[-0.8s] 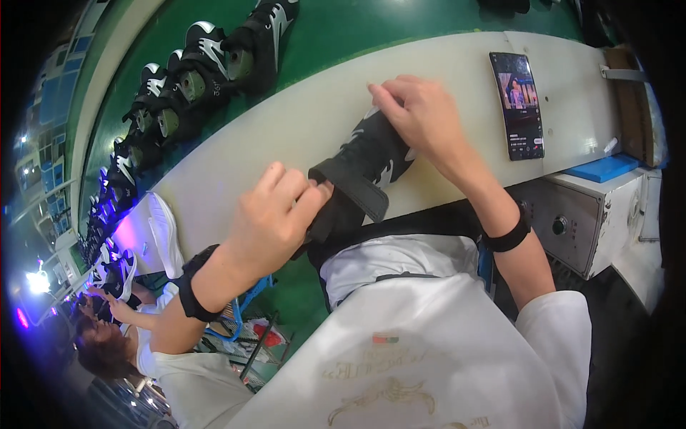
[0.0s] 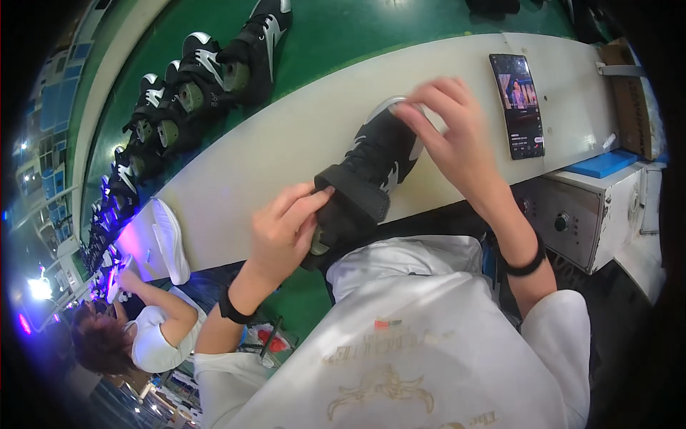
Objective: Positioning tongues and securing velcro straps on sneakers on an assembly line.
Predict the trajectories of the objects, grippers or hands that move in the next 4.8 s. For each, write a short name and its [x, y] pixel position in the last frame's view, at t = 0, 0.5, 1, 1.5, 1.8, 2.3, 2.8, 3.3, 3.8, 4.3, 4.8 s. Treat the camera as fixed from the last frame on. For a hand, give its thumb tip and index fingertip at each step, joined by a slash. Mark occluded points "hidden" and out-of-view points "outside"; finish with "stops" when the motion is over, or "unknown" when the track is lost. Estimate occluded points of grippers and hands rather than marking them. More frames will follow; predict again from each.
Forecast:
black and silver strap sneaker: [364, 177] [378, 169] [379, 161] [388, 163] [381, 162] [371, 168] [357, 145] [311, 145] [274, 30] [264, 50] [264, 50]
black and silver strap sneaker: [493, 8] [493, 8] [493, 8] [493, 8] [493, 8] [493, 8] [493, 8] [493, 8] outside [427, 45] [371, 190]
left hand: [310, 212]/[329, 194] [365, 242]/[331, 183] [370, 217]/[354, 166] [360, 214]/[357, 176] [354, 210]/[356, 189] [358, 228]/[348, 200] [309, 149]/[296, 139] [278, 169]/[266, 161] [273, 72]/[251, 47] [395, 154]/[356, 105] [333, 170]/[350, 160]
right hand: [396, 124]/[401, 118] [333, 247]/[331, 222] [389, 226]/[387, 180] [418, 206]/[414, 168] [411, 207]/[416, 205] [399, 176]/[377, 147] [313, 158]/[318, 150] [408, 129]/[401, 112] outside [446, 98]/[441, 71] [391, 225]/[367, 168]

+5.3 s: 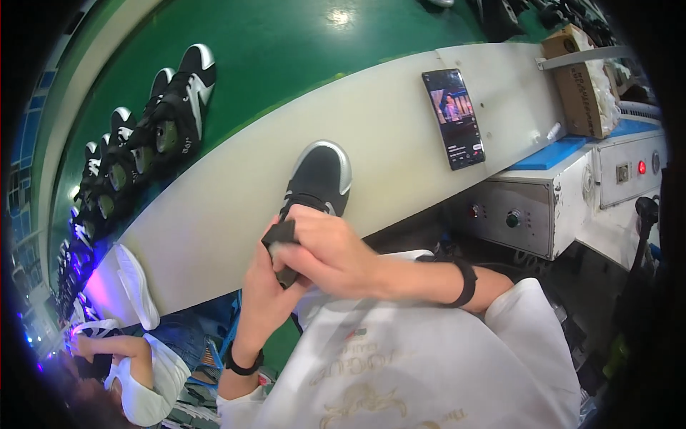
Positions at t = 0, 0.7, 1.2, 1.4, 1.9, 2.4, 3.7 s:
black and silver strap sneaker: [308, 209] [317, 202] [321, 203] [327, 199] [310, 198] [323, 173] [210, 216]
black and silver strap sneaker: [442, 2] [442, 2] [442, 2] [442, 2] [442, 2] [442, 2] [356, 186]
left hand: [307, 273]/[279, 224] [249, 204]/[254, 201] [298, 285]/[312, 282] [296, 284]/[308, 274] [309, 216]/[290, 191] [282, 165]/[277, 160] [299, 195]/[295, 163]
right hand: [280, 270]/[269, 262] [284, 244]/[284, 216] [324, 244]/[290, 211] [322, 236]/[292, 206] [306, 164]/[298, 136] [280, 171]/[283, 165] [389, 175]/[341, 142]

